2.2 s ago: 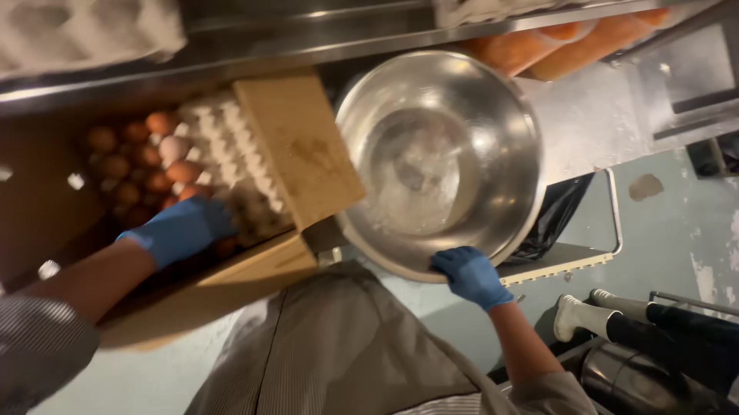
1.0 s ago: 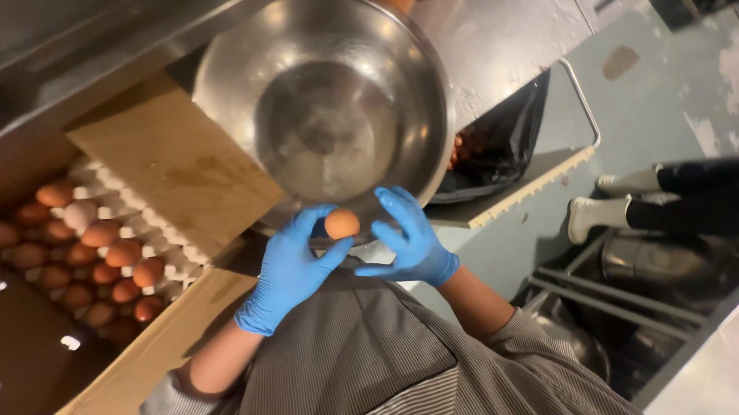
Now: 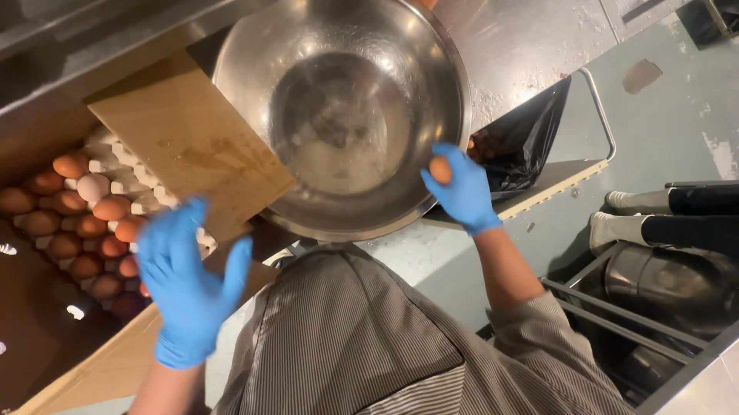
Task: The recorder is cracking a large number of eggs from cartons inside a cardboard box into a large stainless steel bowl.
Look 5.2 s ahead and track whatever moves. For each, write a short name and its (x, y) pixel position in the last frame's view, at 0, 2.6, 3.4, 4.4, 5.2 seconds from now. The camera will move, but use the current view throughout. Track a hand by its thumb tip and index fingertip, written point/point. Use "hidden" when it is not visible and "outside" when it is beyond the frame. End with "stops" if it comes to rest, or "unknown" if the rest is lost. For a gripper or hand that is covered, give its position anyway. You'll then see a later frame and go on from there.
trash bin with black liner: (520, 150) (430, 189) (436, 205) (439, 210) (413, 232)
left hand: (252, 246)/(216, 209) (125, 294)/(107, 303) (349, 250)/(345, 250) (400, 279)/(401, 282) (236, 280)/(182, 262)
right hand: (424, 173)/(436, 152) (428, 254)/(432, 253) (463, 223)/(481, 231) (511, 223)/(513, 222) (386, 238)/(391, 220)

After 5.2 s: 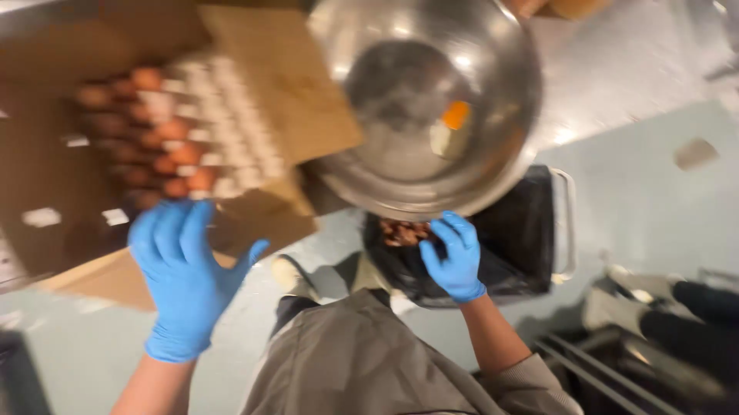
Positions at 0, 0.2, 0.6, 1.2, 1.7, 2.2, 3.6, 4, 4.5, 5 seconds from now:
cardboard egg box: (162, 144) (109, 155) (83, 141) (72, 155) (62, 160) stops
brown egg: (200, 181) (200, 181) (200, 181) (185, 187) (278, 191) (444, 200) hidden hidden hidden hidden
brown egg: (185, 154) (185, 154) (185, 154) (185, 154) (185, 154) (185, 154) (405, 179) (455, 178) (516, 168) hidden
brown egg: (171, 130) (171, 130) (171, 130) (171, 130) (171, 130) (171, 130) (171, 130) (171, 130) (144, 142) (324, 193)
left hand: (265, 243)/(214, 206) (146, 267)/(114, 255) (135, 256)/(108, 259) (191, 188)/(194, 189) (202, 218)/(207, 164) (180, 238)/(189, 227) (267, 196)/(261, 154) (156, 172)/(132, 151) (142, 147)/(128, 139) (304, 223)/(296, 175)
right hand: (427, 239)/(439, 221) (265, 235)/(269, 181) (231, 221)/(252, 186) (230, 243)/(235, 180) (284, 193)/(285, 165) (433, 194)/(449, 181) (362, 185)/(379, 161) (420, 176)/(443, 164) (484, 160)/(508, 153) (352, 207)/(386, 161)

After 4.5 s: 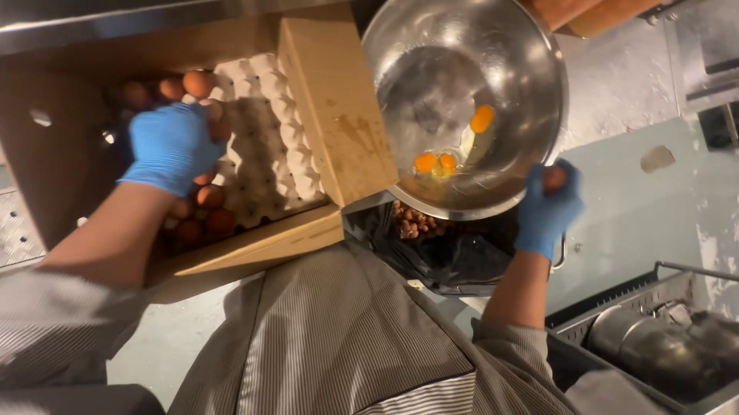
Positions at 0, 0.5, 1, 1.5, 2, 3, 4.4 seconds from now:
brown egg: (219, 130) (443, 194) (496, 188) (503, 159) hidden hidden hidden
pale egg: (211, 110) (211, 110) (211, 110) (217, 113) (461, 199) (569, 195) hidden
brown egg: (197, 83) (197, 83) (197, 83) (197, 83) (197, 83) (203, 90) (576, 196)
brown egg: (171, 89) (171, 89) (171, 89) (171, 89) (171, 89) hidden (163, 102)
left hand: (217, 135)/(203, 126) (432, 219)/(419, 177) (227, 122)/(209, 101) (215, 122)/(207, 108) (447, 214)/(442, 174) (205, 101)/(198, 85) (175, 119)/(166, 115)
right hand: (537, 170)/(556, 165) (439, 206)/(487, 169) (478, 186)/(497, 179) (491, 153)/(512, 149) (451, 210)/(503, 176) (541, 187)/(557, 185) (552, 181)/(569, 182)

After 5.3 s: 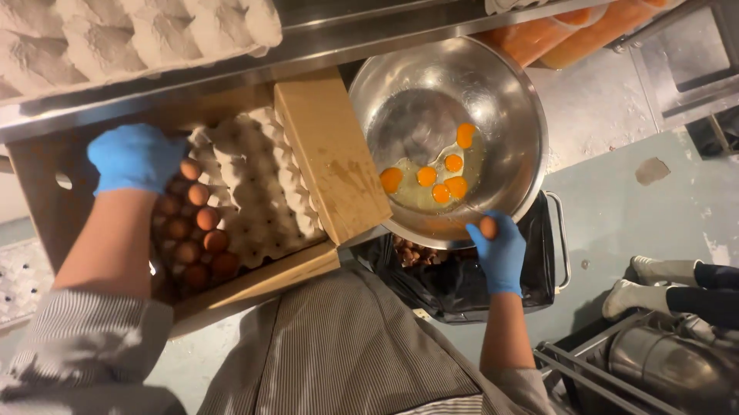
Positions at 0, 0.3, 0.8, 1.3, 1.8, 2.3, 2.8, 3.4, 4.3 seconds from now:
brown egg: (488, 227) (488, 195) hidden hidden hidden hidden hidden hidden hidden
brown egg: hidden (153, 142) (278, 177) (469, 232) (490, 200) (469, 262) hidden hidden hidden
brown egg: (189, 169) (189, 169) (189, 169) (189, 169) (197, 172) (338, 198) (476, 228) (511, 192) hidden
brown egg: (157, 177) (157, 177) (157, 177) (157, 177) (157, 177) (157, 177) (163, 176) (168, 174) (472, 227)
left hand: (191, 141)/(162, 149) (173, 144)/(158, 150) (296, 189)/(292, 181) (300, 189)/(281, 172) (200, 170)/(195, 169) (335, 224)/(348, 171) (275, 150)/(256, 123) (180, 169)/(162, 163) (259, 171)/(242, 143)
right hand: (470, 224)/(488, 214) (474, 191)/(491, 186) (496, 234)/(529, 214) (456, 232)/(474, 220) (476, 198)/(495, 190) (481, 244)/(515, 216) (464, 225)/(475, 220) (500, 185)/(520, 185) (454, 230)/(470, 220)

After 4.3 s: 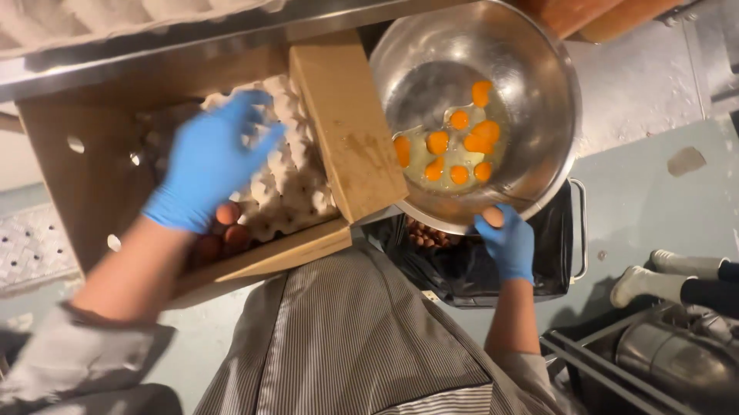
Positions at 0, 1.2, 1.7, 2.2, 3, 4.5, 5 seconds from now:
brown egg: hidden (441, 213) (523, 216) (568, 185) hidden hidden hidden
brown egg: (190, 173) (190, 173) (190, 173) (184, 172) (482, 222) hidden hidden
brown egg: (230, 190) (230, 190) (230, 190) (230, 190) hidden (455, 210) (525, 225)
left hand: (280, 145)/(264, 115) (434, 237)/(433, 204) (215, 142)/(184, 140) (189, 163)/(175, 156) (300, 178)/(278, 141) (437, 228)/(445, 173) (208, 200)/(199, 198)
right hand: (474, 219)/(491, 210) (433, 236)/(464, 193) (502, 211)/(525, 205) (549, 175)/(565, 179) (466, 216)/(482, 209) (444, 218)/(468, 185) (513, 222)/(533, 207)

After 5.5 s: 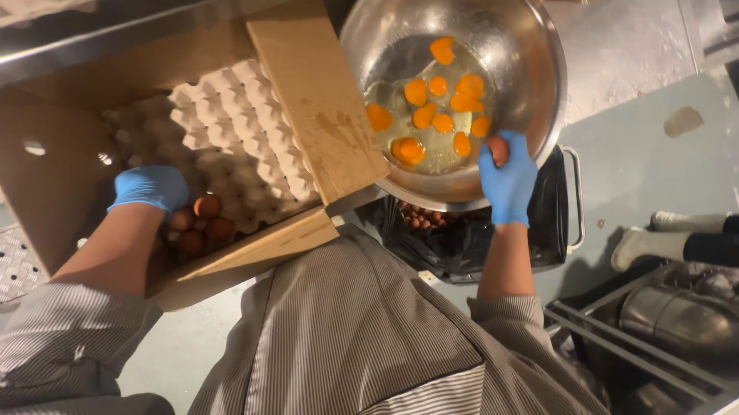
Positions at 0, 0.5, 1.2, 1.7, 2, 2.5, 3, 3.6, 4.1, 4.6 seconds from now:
brown egg: (497, 151) (528, 209) hidden hidden hidden hidden hidden hidden hidden hidden
brown egg: (169, 194) (257, 155) (479, 192) (564, 170) hidden hidden hidden hidden hidden hidden
brown egg: (207, 206) (207, 206) (207, 206) (203, 203) (293, 169) (480, 195) (482, 139) (549, 207) hidden hidden
brown egg: (219, 231) (219, 231) (219, 231) (219, 231) (220, 228) (222, 225) (224, 222) (203, 142) (469, 183) (460, 155)
left hand: (173, 188)/(171, 190) (263, 174)/(274, 140) (208, 209)/(190, 208) (199, 209)/(192, 207) (294, 190)/(292, 164) (247, 192)/(230, 173) (230, 233)/(217, 220) (209, 167)/(204, 131) (291, 167)/(283, 136) (198, 209)/(194, 204)
right hand: (487, 150)/(502, 139) (533, 197)/(570, 186) (463, 190)/(482, 178) (541, 157)/(556, 160) (481, 196)/(522, 162) (466, 192)/(484, 181) (467, 134)/(488, 133) (537, 190)/(583, 183) (445, 183)/(459, 169) (440, 156)/(459, 142)

